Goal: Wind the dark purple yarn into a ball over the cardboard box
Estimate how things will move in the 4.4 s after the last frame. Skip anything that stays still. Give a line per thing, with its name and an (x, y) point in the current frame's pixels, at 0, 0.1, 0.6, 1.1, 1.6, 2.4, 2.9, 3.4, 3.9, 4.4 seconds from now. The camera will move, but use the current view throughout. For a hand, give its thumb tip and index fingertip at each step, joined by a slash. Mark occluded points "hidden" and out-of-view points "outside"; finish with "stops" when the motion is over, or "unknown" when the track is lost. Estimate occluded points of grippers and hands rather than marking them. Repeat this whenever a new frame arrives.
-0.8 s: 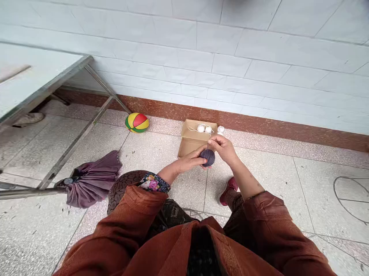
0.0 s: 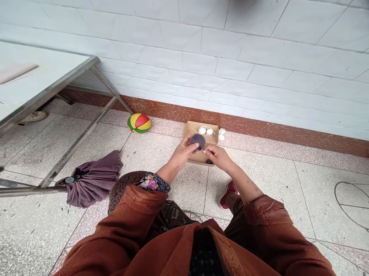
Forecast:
dark purple yarn ball: (198, 143) (196, 144) (210, 156) (194, 141) (204, 153) (192, 143) (203, 167) (187, 160) (188, 168) (180, 160)
left hand: (200, 144)/(197, 138) (201, 145)/(196, 139) (207, 159)/(211, 140) (197, 143)/(195, 137) (206, 156)/(208, 144) (193, 143)/(192, 139) (202, 175)/(204, 157) (191, 167)/(190, 153) (186, 175)/(190, 155) (182, 165)/(182, 154)
right hand: (202, 152)/(204, 155) (201, 156)/(203, 159) (211, 140)/(214, 145) (201, 149)/(202, 154) (213, 140)/(213, 143) (196, 154)/(199, 157) (206, 148)/(208, 152) (186, 185)/(186, 185) (193, 152)/(194, 157) (184, 178)/(185, 179)

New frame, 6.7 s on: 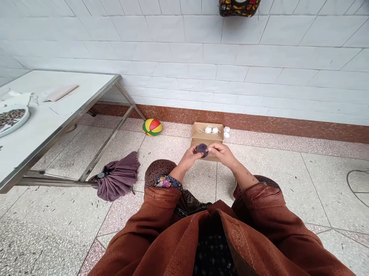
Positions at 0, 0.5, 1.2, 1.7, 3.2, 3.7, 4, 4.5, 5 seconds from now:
dark purple yarn ball: (202, 150) (200, 147) (204, 154) (198, 144) (197, 143) (207, 148) (208, 127) (209, 132) (211, 131)
left hand: (205, 154)/(204, 146) (200, 151)/(201, 141) (205, 157)/(206, 150) (197, 148)/(199, 140) (199, 146)/(196, 139) (207, 153)/(204, 136) (207, 133)/(207, 122) (210, 135)/(210, 128) (207, 133)/(212, 125)
right hand: (207, 148)/(206, 152) (207, 148)/(206, 151) (206, 146)/(206, 149) (206, 146)/(206, 150) (202, 152)/(202, 155) (208, 130)/(209, 134) (210, 135)/(210, 138) (209, 140)/(208, 142) (216, 129)/(216, 134)

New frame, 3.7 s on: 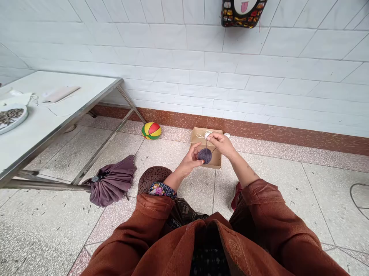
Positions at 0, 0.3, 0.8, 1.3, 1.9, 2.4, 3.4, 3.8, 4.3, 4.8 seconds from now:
dark purple yarn ball: (205, 156) (206, 135) (208, 139) (210, 138) (207, 141) (212, 141) (214, 147) (212, 141) (208, 141) (208, 137)
left hand: (205, 162)/(203, 143) (206, 141)/(206, 129) (209, 143)/(210, 135) (206, 141)/(211, 132) (209, 146)/(210, 136) (209, 145)/(215, 136) (211, 149)/(217, 138) (209, 145)/(215, 136) (210, 146)/(210, 136) (207, 141)/(210, 134)
right hand: (206, 137)/(208, 142) (209, 142)/(208, 145) (207, 148)/(206, 150) (215, 136)/(215, 141) (211, 144)/(210, 147) (217, 139)/(216, 143) unknown

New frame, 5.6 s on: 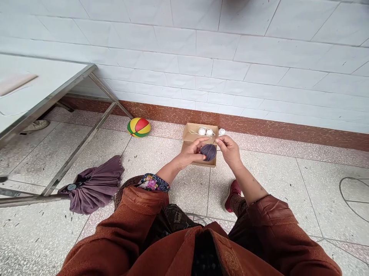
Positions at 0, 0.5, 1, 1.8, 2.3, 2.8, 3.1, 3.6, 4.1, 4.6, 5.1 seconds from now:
dark purple yarn ball: (208, 153) (199, 139) (191, 136) (211, 163) (210, 160) (198, 147) (197, 149) (210, 161) (200, 147) (203, 153) (204, 158)
left hand: (207, 157)/(210, 140) (198, 146)/(200, 136) (190, 138)/(192, 133) (207, 166)/(215, 157) (204, 162)/(210, 154) (197, 152)/(201, 144) (200, 156)/(201, 146) (208, 168)/(213, 144) (199, 153)/(201, 143) (201, 159)/(206, 149) (205, 160)/(210, 147)
right hand: (215, 140)/(215, 145) (204, 150)/(203, 153) (206, 156)/(203, 158) (209, 146)/(209, 149) (206, 146)/(209, 148) (205, 149)/(207, 152) (203, 158)/(203, 161) (205, 150)/(206, 153) (206, 150)/(207, 154) (207, 151)/(206, 154) (205, 149)/(205, 151)

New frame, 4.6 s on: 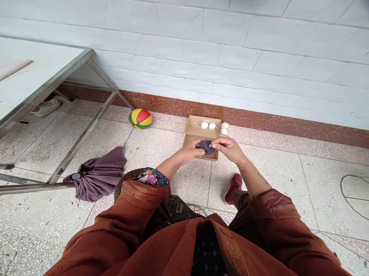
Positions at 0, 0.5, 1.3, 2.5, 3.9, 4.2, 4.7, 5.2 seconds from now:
dark purple yarn ball: (206, 147) (208, 152) (204, 143) (195, 137) (203, 150) (204, 149) (195, 141) (197, 149)
left hand: (205, 153)/(210, 143) (209, 155)/(214, 141) (200, 149)/(209, 136) (199, 143)/(198, 131) (205, 159)/(205, 133) (205, 158)/(206, 132) (200, 150)/(195, 128) (199, 158)/(199, 135)
right hand: (211, 145)/(210, 148) (210, 143)/(209, 145) (210, 141)/(211, 144) (200, 147)/(202, 151) (207, 140)/(208, 144) (206, 141)/(206, 145) (199, 152)/(199, 155) (201, 145)/(201, 147)

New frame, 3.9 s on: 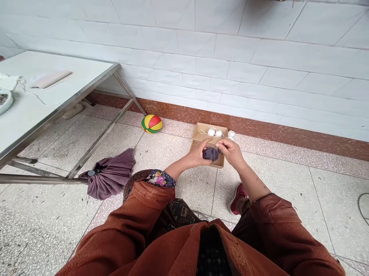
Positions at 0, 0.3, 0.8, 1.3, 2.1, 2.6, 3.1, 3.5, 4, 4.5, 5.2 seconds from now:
dark purple yarn ball: (210, 154) (212, 152) (203, 145) (206, 152) (208, 164) (197, 148) (205, 161) (210, 165) (198, 150) (212, 167) (199, 151)
left hand: (212, 162)/(213, 138) (213, 160)/(214, 137) (208, 153)/(204, 133) (208, 160)/(207, 139) (210, 173)/(211, 146) (203, 153)/(200, 143) (207, 169)/(211, 155) (211, 175)/(213, 147) (202, 158)/(201, 144) (213, 177)/(215, 147) (204, 157)/(202, 146)
right hand: (216, 144)/(216, 148) (214, 146)/(214, 150) (208, 155)/(207, 158) (209, 149)/(208, 151) (209, 150)/(209, 153) (204, 159)/(206, 162) (214, 152)/(213, 154) (210, 147)/(212, 150) (206, 162)/(207, 164) (211, 152)/(212, 154) (206, 164)/(207, 166)

